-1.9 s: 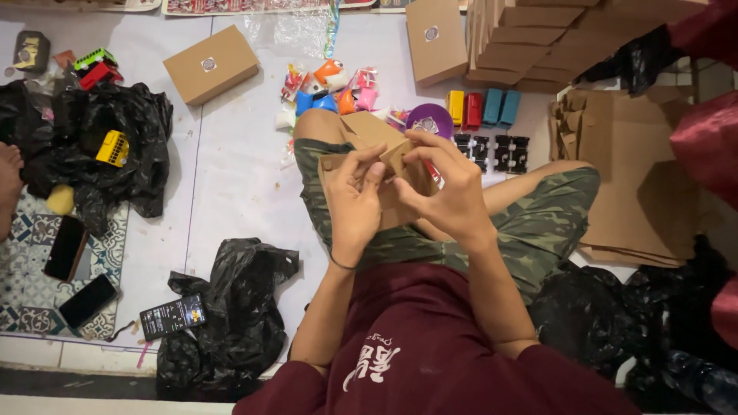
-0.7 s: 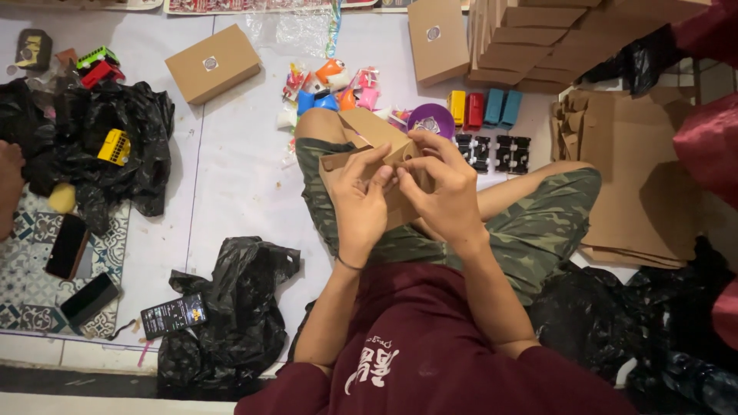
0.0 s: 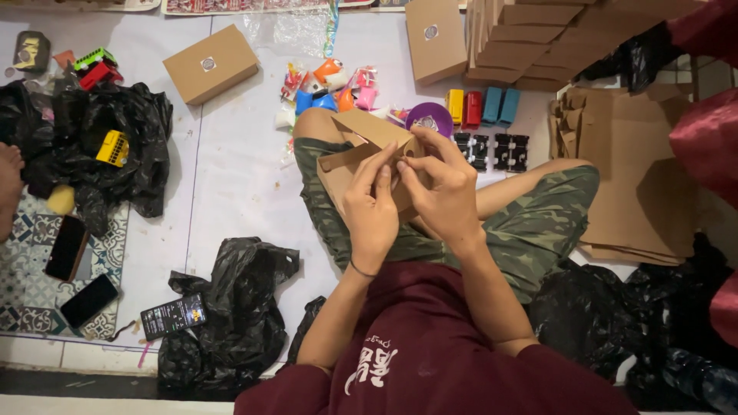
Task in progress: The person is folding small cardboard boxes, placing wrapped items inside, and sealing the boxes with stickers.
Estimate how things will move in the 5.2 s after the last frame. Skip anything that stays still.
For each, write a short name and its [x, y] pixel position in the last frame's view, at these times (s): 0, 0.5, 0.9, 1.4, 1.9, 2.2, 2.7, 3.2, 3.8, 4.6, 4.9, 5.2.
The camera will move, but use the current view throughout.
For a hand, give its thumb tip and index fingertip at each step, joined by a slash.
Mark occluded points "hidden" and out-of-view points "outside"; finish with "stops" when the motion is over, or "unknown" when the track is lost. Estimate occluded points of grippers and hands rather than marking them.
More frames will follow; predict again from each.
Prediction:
brown cardboard box with hinged lid: [369, 165] [363, 167] [357, 168] [357, 171] [356, 172] [352, 168] [350, 174] [355, 206] [391, 207] [415, 195] [417, 185] [410, 188]
left hand: [386, 166]/[398, 140] [385, 169]/[396, 140] [380, 170]/[388, 138] [389, 171]/[397, 137] [397, 174]/[398, 141] [395, 170]/[387, 145] [387, 168]/[376, 155] [389, 182]/[384, 172] [394, 179]/[401, 188] [419, 212]/[413, 205] [406, 195]/[416, 200] [313, 182]/[323, 194]
right hand: [401, 163]/[403, 158] [399, 162]/[401, 156] [396, 167]/[404, 152] [403, 164]/[405, 159] [395, 164]/[399, 159] [390, 166]/[394, 162] [386, 175]/[393, 172] [389, 187]/[395, 184] [393, 192]/[414, 163] [427, 201]/[439, 205] [419, 201]/[427, 205] [514, 149]/[510, 112]

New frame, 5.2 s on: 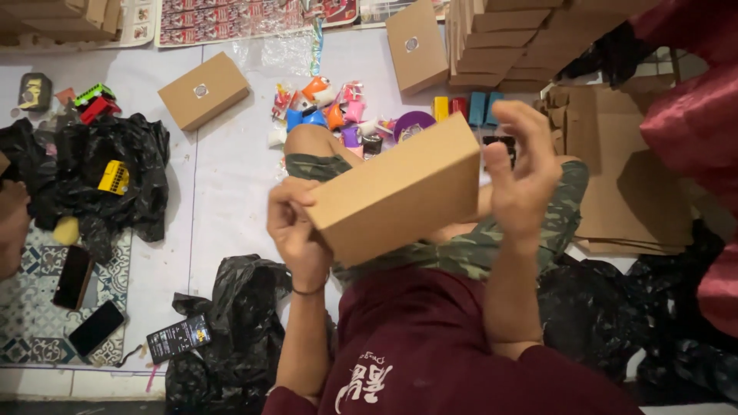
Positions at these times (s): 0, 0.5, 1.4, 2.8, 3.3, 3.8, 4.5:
brown cardboard box with hinged lid: [394, 194] [388, 198] [402, 187] [388, 163] [385, 171] [385, 172] [390, 190]
left hand: [300, 195]/[310, 206] [295, 204]/[297, 205] [384, 186]/[384, 184] [369, 192]/[378, 187] [362, 194]/[373, 192] [359, 195]/[371, 193] [359, 196]/[363, 199]
right hand: [487, 149]/[482, 114] [481, 166]/[464, 150] [405, 197]/[409, 199] [383, 188]/[386, 198] [383, 192]/[379, 197] [375, 201]/[378, 198] [366, 212]/[376, 197]

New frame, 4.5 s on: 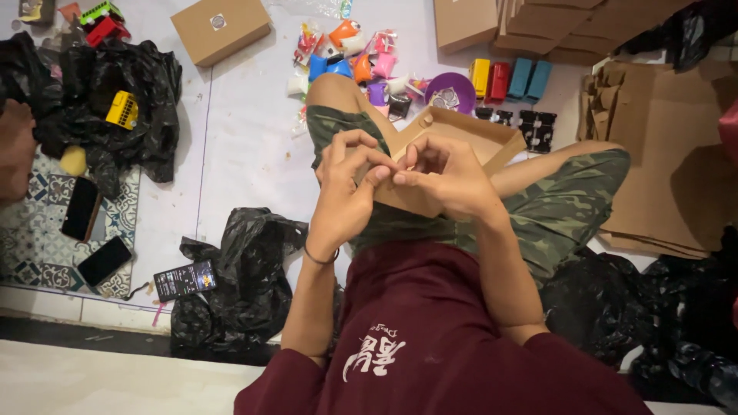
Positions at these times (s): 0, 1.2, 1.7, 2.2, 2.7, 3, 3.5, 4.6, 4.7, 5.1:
brown cardboard box with hinged lid: [424, 161] [405, 150] [393, 144] [351, 125] [334, 156] [335, 173] [334, 182] [337, 210] [340, 202] [354, 181]
left hand: [391, 164]/[394, 168] [365, 164]/[352, 161] [394, 200]/[393, 177] [390, 176]/[377, 147] [369, 167]/[367, 149] [376, 175]/[368, 161] [371, 183]/[365, 166] [379, 187]/[366, 165] [381, 187]/[369, 164] [404, 183]/[393, 163]
right hand: [394, 182]/[406, 166] [421, 173]/[412, 159] [401, 167]/[393, 165] [395, 164]/[404, 139] [373, 174]/[391, 154] [384, 162]/[388, 160] [381, 163]/[385, 160] [388, 191]/[392, 186] [387, 188]/[391, 183] [403, 157]/[405, 147]

